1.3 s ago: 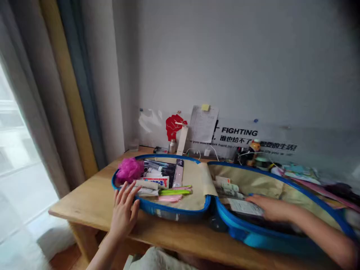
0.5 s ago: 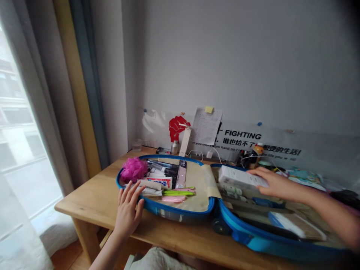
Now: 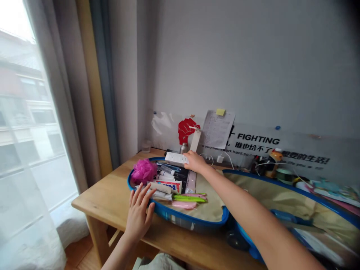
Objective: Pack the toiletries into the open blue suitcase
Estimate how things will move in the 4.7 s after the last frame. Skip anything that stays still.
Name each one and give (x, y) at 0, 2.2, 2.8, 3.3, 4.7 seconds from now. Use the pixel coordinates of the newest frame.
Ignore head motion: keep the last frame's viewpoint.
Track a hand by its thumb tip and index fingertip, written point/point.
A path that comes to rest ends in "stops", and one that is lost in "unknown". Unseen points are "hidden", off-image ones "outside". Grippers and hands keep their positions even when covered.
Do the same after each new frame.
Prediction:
long white carton: (177, 159) (167, 162) stops
black cylindrical bottle: hidden (288, 243) (176, 187) (166, 193) (168, 200)
left hand: (151, 201)/(155, 189) (150, 201)/(155, 189) (150, 200)/(147, 184) (159, 193)/(164, 179) (158, 195)/(163, 188)
right hand: (183, 164)/(183, 156) (307, 258)/(279, 238) (182, 197)/(180, 183) (156, 203)/(161, 188) (237, 188)/(239, 187)

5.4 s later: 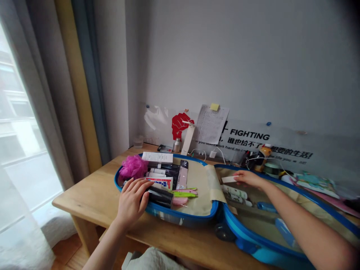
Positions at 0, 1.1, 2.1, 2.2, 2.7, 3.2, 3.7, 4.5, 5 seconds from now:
white tube with green print: (235, 193) (235, 193) (232, 191) (232, 191) (233, 189) (222, 158) (159, 168) (156, 170) (156, 170)

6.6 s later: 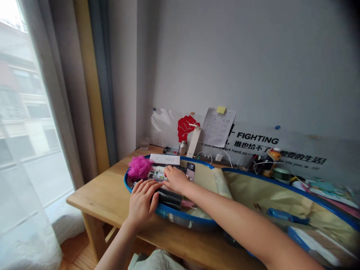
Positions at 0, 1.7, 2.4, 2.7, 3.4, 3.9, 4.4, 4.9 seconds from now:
patterned tube with white cap: (160, 176) (166, 180) stops
blue tube: (286, 216) (281, 212) (191, 174) (162, 175) (160, 181) (167, 183) stops
right hand: (162, 182)/(164, 175) (272, 206)/(281, 204) (191, 181)/(190, 180) (159, 178)/(160, 183) (164, 189)/(158, 181) (174, 191)/(164, 179) (157, 178)/(154, 169) (164, 168)/(164, 167)

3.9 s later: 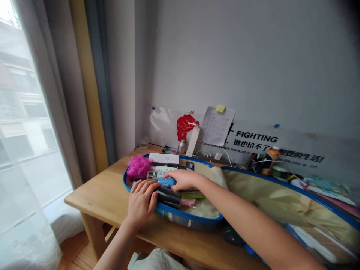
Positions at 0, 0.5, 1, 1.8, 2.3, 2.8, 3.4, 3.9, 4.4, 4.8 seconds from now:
small metal grooming tool: hidden hidden hidden (253, 204) (252, 202) (248, 180) (191, 180) (189, 182) (190, 179) (191, 178)
right hand: (173, 190)/(163, 178) (156, 177)/(153, 168) (163, 167)/(163, 166) (247, 198)/(248, 199) (242, 194)/(242, 193) (238, 178)/(245, 184) (187, 176)/(189, 178) (183, 179)/(183, 179) (184, 172)/(185, 175) (186, 165)/(188, 176)

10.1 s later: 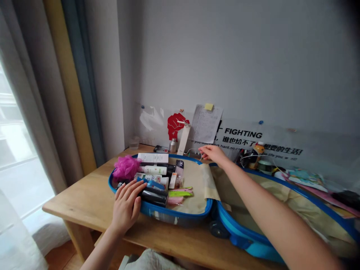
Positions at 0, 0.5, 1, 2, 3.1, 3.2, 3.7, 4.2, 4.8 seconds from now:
pack of cotton swabs: hidden (299, 230) (266, 195) (168, 181) (168, 181) (168, 181) (168, 181) (168, 181) hidden
blue and white box: hidden (288, 228) (288, 228) hidden hidden (276, 204) (183, 167) (172, 172) (169, 176)
right hand: (197, 150)/(197, 152) (277, 222)/(281, 216) (257, 191)/(255, 181) (195, 164)/(193, 164) unknown

